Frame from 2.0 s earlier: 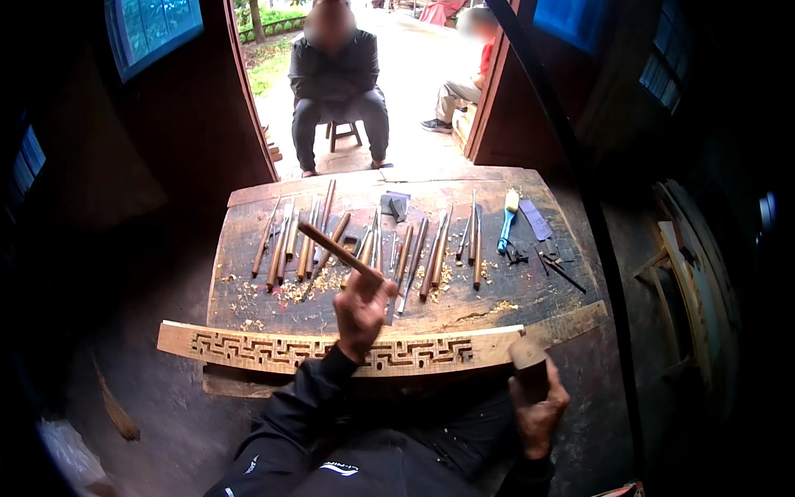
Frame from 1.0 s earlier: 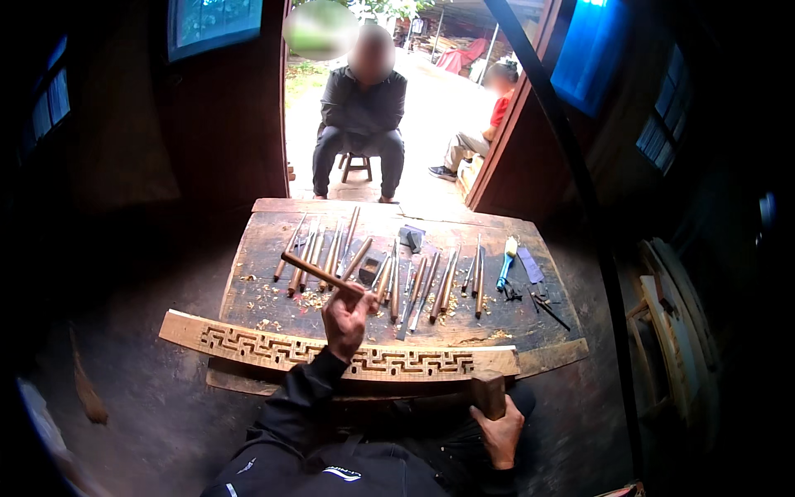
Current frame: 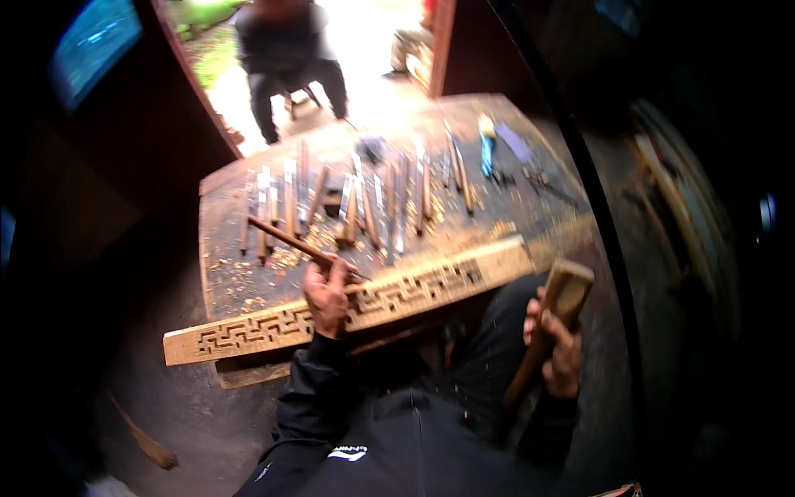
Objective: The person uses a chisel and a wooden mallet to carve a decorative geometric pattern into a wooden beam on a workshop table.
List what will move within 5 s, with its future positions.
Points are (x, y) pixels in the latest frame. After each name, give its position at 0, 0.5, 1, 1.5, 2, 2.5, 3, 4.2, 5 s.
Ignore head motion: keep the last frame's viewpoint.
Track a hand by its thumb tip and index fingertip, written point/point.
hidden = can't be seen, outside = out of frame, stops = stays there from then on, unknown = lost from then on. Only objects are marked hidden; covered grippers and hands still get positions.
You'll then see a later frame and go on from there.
long wooden-handled chisel: (306, 247) (365, 256) (393, 264) (395, 266) (428, 265) (457, 262) (471, 251) (385, 273) (356, 258)
wooden mallet: (555, 313) (557, 305) (557, 304) (556, 306) (539, 265) (541, 211) (556, 197) (535, 269) (530, 264)
carved wooden beam: (354, 307) (354, 307) (354, 307) (354, 307) (354, 307) (354, 307) (354, 307) (354, 307) (380, 331)
left hand: (339, 259)/(337, 258) (408, 273)/(400, 266) (443, 282)/(434, 270) (443, 285)/(435, 270) (460, 283)/(457, 273) (460, 280)/(459, 272) (469, 278)/(466, 271) (435, 290)/(426, 270) (399, 279)/(380, 264)
right hand: (542, 315)/(541, 294) (547, 308)/(541, 291) (545, 312)/(541, 295) (543, 316)/(540, 299) (536, 282)/(552, 238) (547, 224)/(561, 177) (554, 215)/(565, 169) (541, 273)/(548, 245) (529, 268)/(550, 243)

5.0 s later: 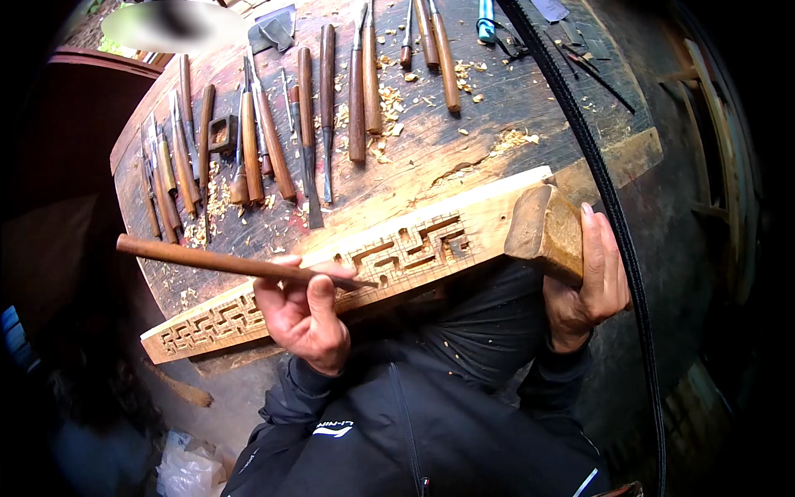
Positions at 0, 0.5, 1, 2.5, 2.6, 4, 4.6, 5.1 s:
long wooden-handled chisel: (242, 266) (262, 268) (226, 281) (236, 265) (241, 258) (288, 308) (299, 255) (345, 194)
wooden mallet: (550, 234) (549, 235) (536, 232) (531, 204) (530, 205) (538, 208) (551, 198) (401, 210)
carved wooden beam: (342, 272) (338, 279) (330, 282) (325, 279) (325, 279) (339, 268) (333, 320) (333, 320)
left hand: (317, 276)/(285, 255) (359, 274)/(339, 247) (315, 277)/(285, 259) (332, 260)/(305, 241) (338, 261)/(311, 239) (371, 262)/(350, 257) (379, 245)/(367, 239) (386, 234)/(375, 227)
right hand: (547, 236)/(592, 206) (555, 231)/(585, 203) (557, 232)/(569, 203) (541, 218)/(552, 173) (541, 218)/(552, 173) (548, 223)/(550, 176) (528, 206)/(571, 150) (491, 169)/(547, 0)

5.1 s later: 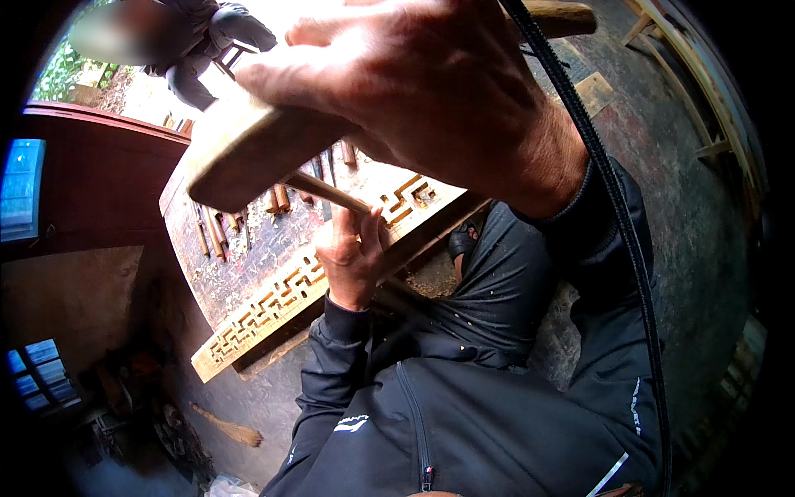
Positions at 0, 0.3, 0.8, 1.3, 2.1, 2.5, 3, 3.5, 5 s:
long wooden-handled chisel: (325, 191) (313, 188) (273, 249) (277, 251) (287, 248) (306, 221) (302, 211) (320, 202) (307, 233)
wooden mallet: (298, 130) (279, 122) (366, 74) (363, 111) (309, 150) (254, 182) (243, 173) (276, 119) (236, 211)
left hand: (363, 216)/(352, 210) (360, 213)/(351, 212) (340, 231)/(325, 228) (344, 231)/(328, 225) (353, 228)/(338, 225) (363, 218)/(348, 217) (362, 219)/(349, 217) (357, 221)/(346, 218) (358, 228)/(343, 217)
right hand: (341, 110)/(301, 48) (326, 100)/(281, 38) (365, 88)/(353, 31) (361, 116)/(350, 75) (314, 137)/(290, 105) (289, 124)/(248, 96) (294, 127)/(241, 102) (318, 110)/(260, 79) (292, 141)/(221, 123)

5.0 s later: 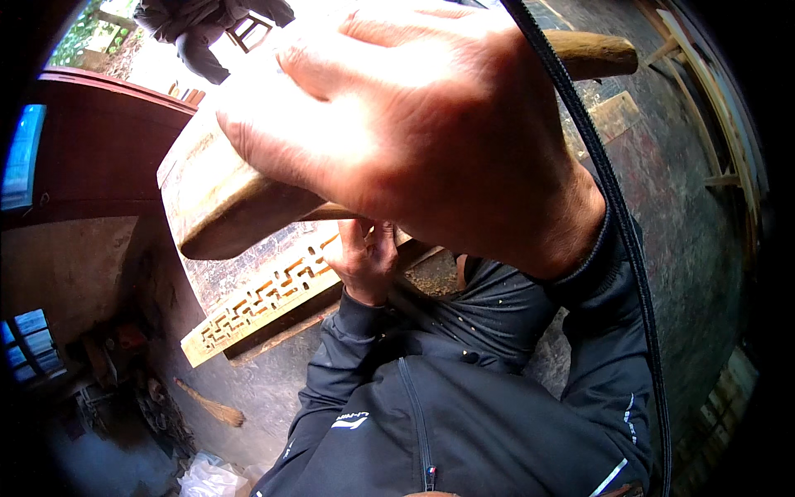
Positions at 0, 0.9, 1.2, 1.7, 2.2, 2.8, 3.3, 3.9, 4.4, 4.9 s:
long wooden-handled chisel: (330, 212) (356, 198) (307, 231) (307, 236) (311, 236) (343, 194) (392, 169) (180, 214) (203, 154) (204, 176)
wooden mallet: (267, 186) (324, 143) (397, 79) (397, 97) (394, 102) (368, 98) (364, 74) (474, 29) (466, 33) (463, 33)
left hand: (386, 215)/(372, 201) (388, 208)/(377, 205) (383, 213)/(373, 208) (388, 219)/(376, 212) (388, 215)/(379, 208) (391, 206)/(383, 202) (402, 203)/(392, 203) (240, 181)/(235, 175) (246, 141)/(242, 140) (267, 162)/(273, 155)
right hand: (345, 113)/(264, 76) (368, 98)/(303, 52) (407, 91)/(375, 22) (407, 116)/(383, 42) (397, 127)/(372, 49) (398, 97)/(341, 46) (421, 64)/(345, 34) (445, 61)/(445, 35) (441, 77)/(444, 48) (434, 86)/(440, 55)

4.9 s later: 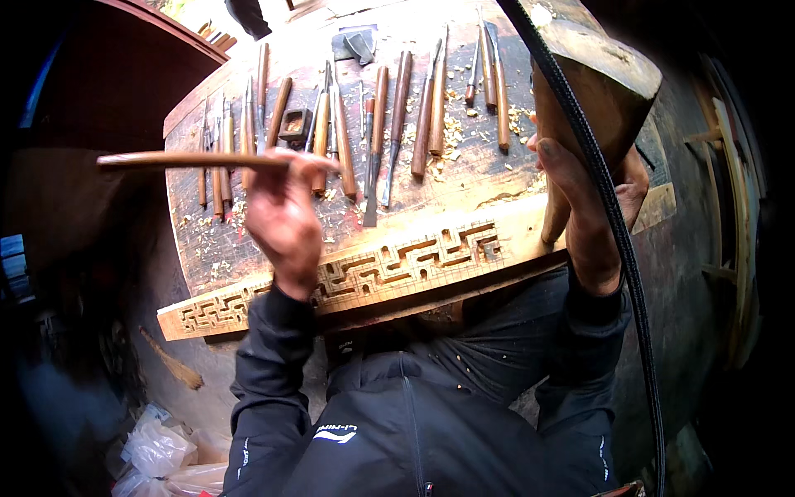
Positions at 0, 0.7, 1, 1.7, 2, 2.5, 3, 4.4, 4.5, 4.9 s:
long wooden-handled chisel: (217, 160) (323, 220) (320, 221) (322, 223) (345, 221) (488, 215) (356, 199) (335, 233) (337, 231) (414, 203)
wooden mallet: (590, 112) (592, 114) (582, 115) (575, 116) (554, 120) (738, 260) (620, 146) (553, 163) (553, 166) (585, 141)
left hand: (299, 161)/(307, 154) (412, 240)/(407, 229) (415, 238)/(409, 226) (417, 240)/(412, 229) (418, 240)/(417, 235) (441, 241)/(442, 231) (411, 233)/(407, 225) (415, 240)/(416, 234) (416, 239)/(417, 234) (432, 235)/(426, 230)
right hand: (537, 155)/(553, 119) (546, 170)/(551, 132) (540, 167)/(552, 133) (533, 184)/(544, 142) (513, 177)/(534, 115) (597, 206)/(676, 163) (587, 166)/(664, 112) (531, 190)/(595, 128) (530, 192)/(591, 130) (547, 179)/(634, 96)

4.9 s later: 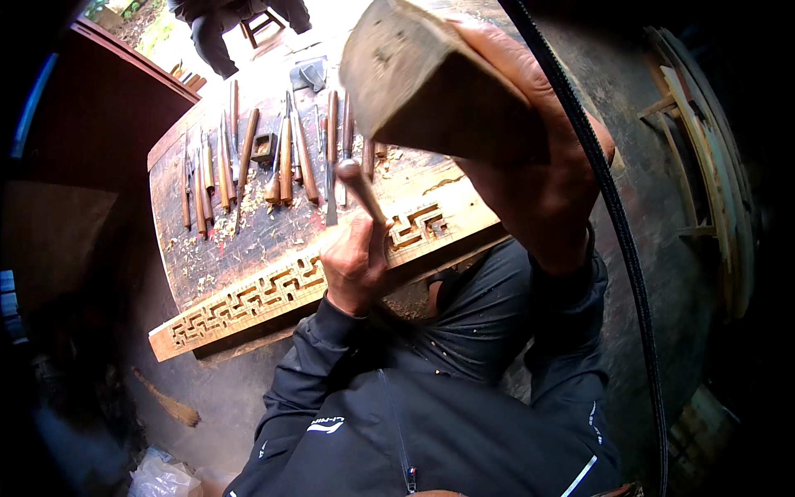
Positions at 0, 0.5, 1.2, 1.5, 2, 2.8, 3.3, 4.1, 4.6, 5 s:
long wooden-handled chisel: (366, 196) (390, 205) (256, 225) (279, 215) (288, 231) (361, 193) (237, 237) (244, 257) (251, 249) (269, 253)
wooden mallet: (447, 93) (436, 136) (446, 133) (420, 153) (420, 154) (395, 103) (489, 85) (463, 89) (469, 98) (459, 103)
left hand: (385, 223)/(379, 218) (391, 225)/(383, 226) (333, 232)/(324, 226) (356, 230)/(336, 218) (367, 229)/(347, 220) (383, 225)/(373, 217) (310, 237)/(298, 227) (323, 234)/(302, 228) (322, 237)/(317, 231) (347, 245)/(339, 234)
right hand: (440, 134)/(457, 47) (460, 126)/(438, 56) (450, 140)/(451, 88) (432, 157)/(430, 108) (433, 158)/(424, 111) (431, 101)/(397, 32) (452, 131)/(462, 93) (434, 141)/(448, 105) (438, 145)/(454, 110) (428, 146)/(434, 114)

